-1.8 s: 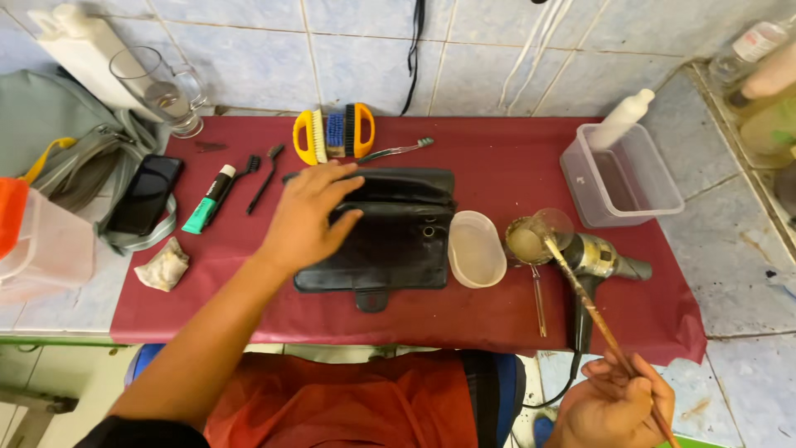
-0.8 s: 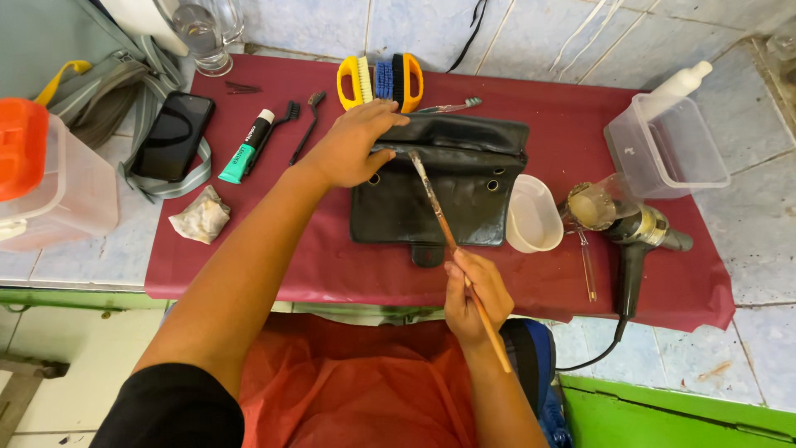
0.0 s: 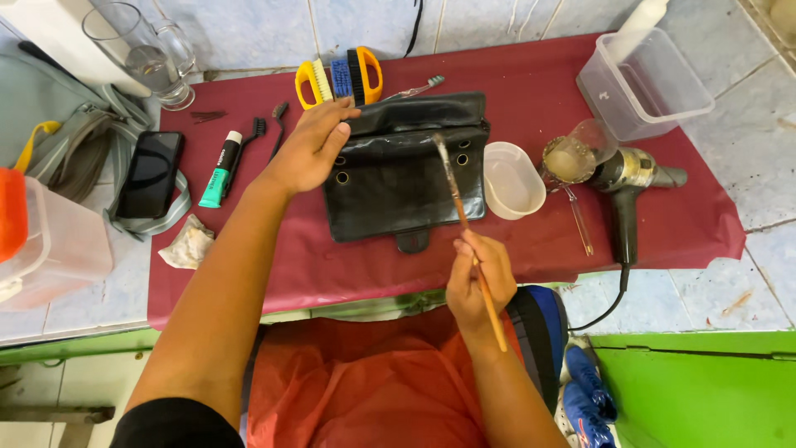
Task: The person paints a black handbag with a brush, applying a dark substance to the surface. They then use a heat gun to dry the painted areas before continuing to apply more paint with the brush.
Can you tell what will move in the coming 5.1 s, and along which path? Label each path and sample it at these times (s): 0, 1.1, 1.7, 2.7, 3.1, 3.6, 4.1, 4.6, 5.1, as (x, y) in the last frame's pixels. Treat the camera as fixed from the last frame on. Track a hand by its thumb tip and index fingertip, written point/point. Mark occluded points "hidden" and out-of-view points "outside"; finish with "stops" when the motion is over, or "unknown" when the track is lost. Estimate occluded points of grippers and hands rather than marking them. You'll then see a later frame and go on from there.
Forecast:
long wooden paintbrush: (468, 235) (430, 249) (423, 247) (446, 248) (458, 240) (451, 238) (477, 230) (465, 242) (437, 245)
left hand: (346, 129)/(361, 114) (332, 118)/(359, 115) (331, 117)/(358, 114) (331, 111)/(358, 109) (327, 103)/(356, 105) stops
right hand: (470, 243)/(464, 232) (431, 266)/(427, 255) (426, 266)/(423, 256) (449, 260)/(446, 251) (460, 254)/(458, 244) (453, 252)/(450, 242) (475, 245)/(473, 234) (467, 253)/(463, 245) (438, 257)/(433, 250)

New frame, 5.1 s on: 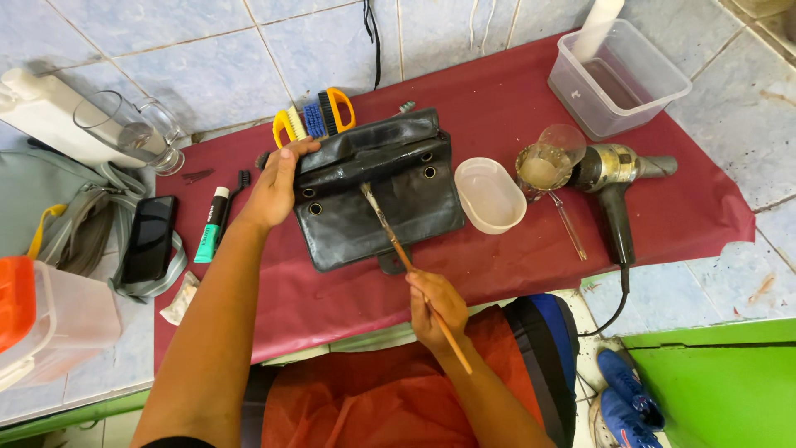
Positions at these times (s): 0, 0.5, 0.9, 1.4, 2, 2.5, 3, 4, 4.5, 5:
long wooden paintbrush: (413, 273) (439, 259) (458, 251) (455, 242) (475, 235) (471, 241) (485, 229) (502, 213) (445, 171) (315, 171)
black leather handbag: (377, 190) (377, 190) (375, 190) (371, 198) (371, 200) (368, 202) (368, 202) (369, 211) (332, 224) (318, 227)
left hand: (285, 149)/(319, 146) (285, 149)/(319, 146) (285, 149)/(317, 145) (290, 157)/(322, 150) (289, 163)/(321, 152) (301, 207)/(277, 183) (373, 269)/(347, 279) (360, 264)/(348, 246) (291, 268)/(286, 253) (282, 271)/(281, 261)
right hand: (416, 285)/(410, 278) (440, 271)/(435, 263) (460, 261)/(455, 250) (455, 246)/(447, 238) (476, 236)/(468, 232) (475, 247)/(467, 242) (492, 233)/(485, 228) (491, 207)/(488, 203) (423, 171)/(421, 169) (287, 177)/(294, 180)

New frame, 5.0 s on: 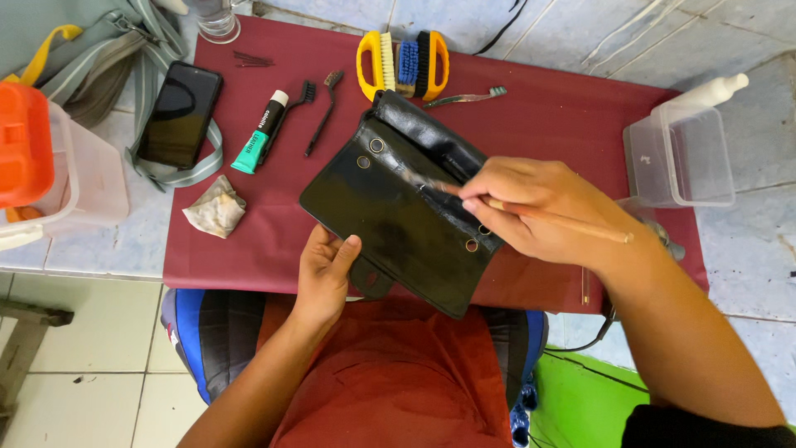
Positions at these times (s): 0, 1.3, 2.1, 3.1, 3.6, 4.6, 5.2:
long wooden paintbrush: (507, 207) (565, 266) (578, 351) (598, 387) (581, 378) (572, 379) (582, 383)
black leather handbag: (404, 203) (415, 206) stops
right hand: (471, 194)/(475, 200) (532, 254)/(546, 263) (550, 322)/(548, 320) (571, 346)/(572, 349) (559, 349)/(565, 351) (553, 356)/(561, 355) (561, 354)/(562, 352)

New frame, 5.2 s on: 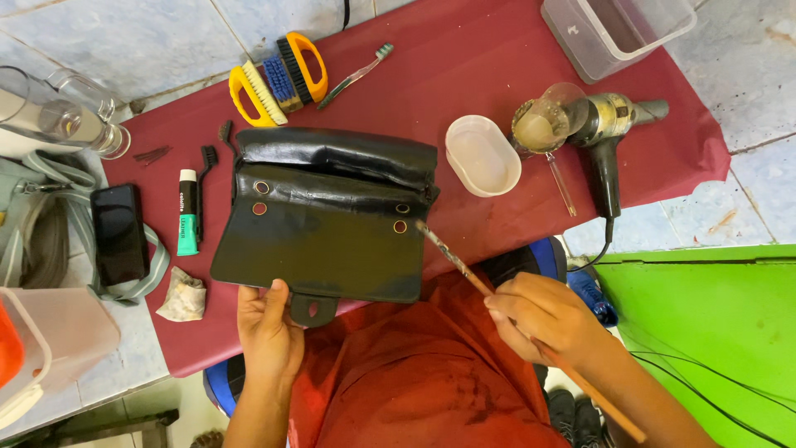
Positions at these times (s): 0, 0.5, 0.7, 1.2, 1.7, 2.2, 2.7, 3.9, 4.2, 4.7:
long wooden paintbrush: (524, 326) (538, 311) (533, 325) (507, 362) (504, 359) (490, 342) (505, 325) (511, 297) (479, 256) (425, 180)
black leather handbag: (328, 215) (328, 217) (329, 216) (325, 213) (323, 214) (322, 215) (320, 215) (296, 229) (291, 232) (285, 235)
left hand: (281, 280)/(264, 252) (284, 276)/(273, 265) (287, 275)/(276, 261) (289, 276)/(278, 250) (288, 277)/(277, 253) (287, 277)/(278, 262) (287, 275)/(278, 259) (281, 280)/(274, 268) (285, 283)/(277, 268) (293, 281)/(285, 262)
right hand: (495, 304)/(491, 304) (504, 293)/(500, 304) (493, 311)/(490, 320) (481, 349)/(475, 350) (478, 347)/(473, 344) (469, 328)/(462, 333) (479, 311)/(473, 312) (481, 273)/(478, 279) (447, 239)/(441, 251) (391, 175)/(400, 195)

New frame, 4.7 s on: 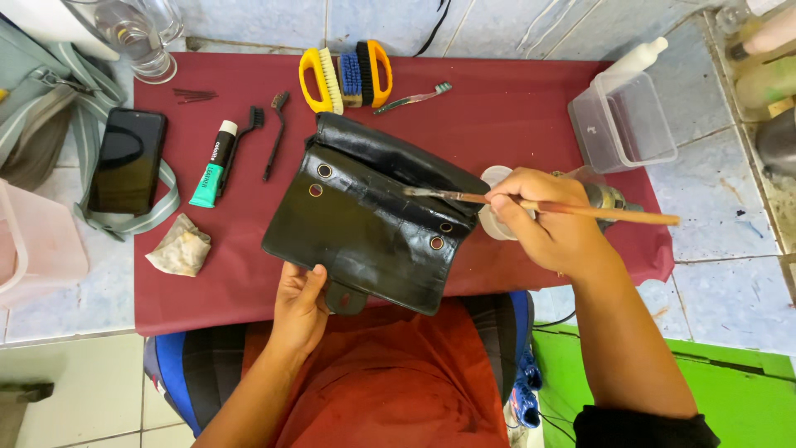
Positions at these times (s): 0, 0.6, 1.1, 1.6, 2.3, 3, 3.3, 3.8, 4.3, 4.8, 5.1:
long wooden paintbrush: (529, 204) (505, 305) (507, 278) (464, 210) (447, 190) (468, 286) (465, 293) (470, 316) (448, 321) (482, 299) (560, 291)
black leather handbag: (371, 214) (361, 220) (352, 227) (355, 224) (368, 216) (371, 204) (368, 212) (374, 209) (386, 208) stops
left hand: (320, 263)/(316, 242) (320, 262)/(314, 253) (318, 259)/(314, 249) (322, 259)/(319, 246) (315, 248)/(267, 220) (355, 283)/(349, 279) (357, 281)/(352, 263) (356, 278)/(349, 253) stops
right hand: (499, 191)/(498, 210) (472, 287)/(479, 291) (461, 256)/(471, 270) (428, 201)/(428, 216) (420, 184)/(423, 197) (442, 274)/(438, 270) (446, 282)/(441, 280) (457, 298)/(450, 301) (441, 313)/(437, 309) (465, 283)/(462, 281) (535, 269)/(531, 279)

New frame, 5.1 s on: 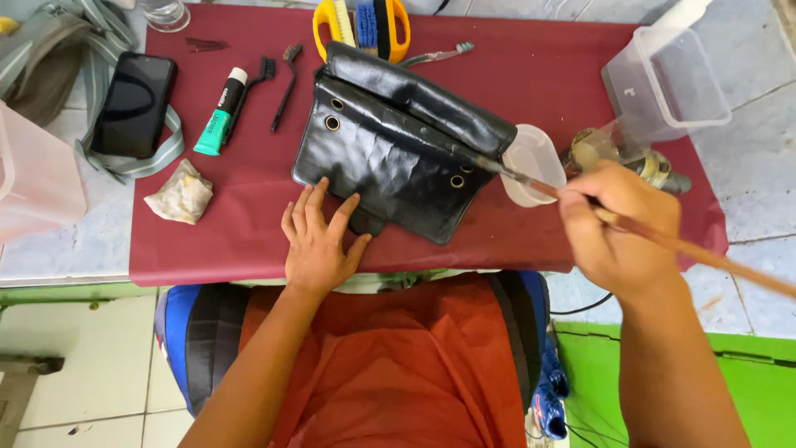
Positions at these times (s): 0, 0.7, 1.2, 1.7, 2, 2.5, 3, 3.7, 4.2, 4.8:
long wooden paintbrush: (603, 215) (545, 115) (499, 131) (486, 250) (477, 270) (457, 280) (673, 287) (695, 181) (669, 210) (716, 239)
left hand: (368, 236)/(357, 196) (369, 235)/(357, 193) (367, 234)/(356, 194) (367, 232)/(356, 190) (367, 232)/(354, 189) (368, 232)/(336, 183) (369, 227)/(333, 185) (374, 229)/(341, 188) (376, 227)/(345, 185) (374, 231)/(326, 185)
right hand: (572, 191)/(567, 204) (504, 104)/(498, 123) (462, 116)/(465, 134) (475, 249)/(474, 241) (472, 272)/(466, 263) (444, 274)/(440, 270) (684, 284)/(679, 291) (680, 160)/(668, 169) (674, 196)/(661, 193) (750, 267)/(743, 265)

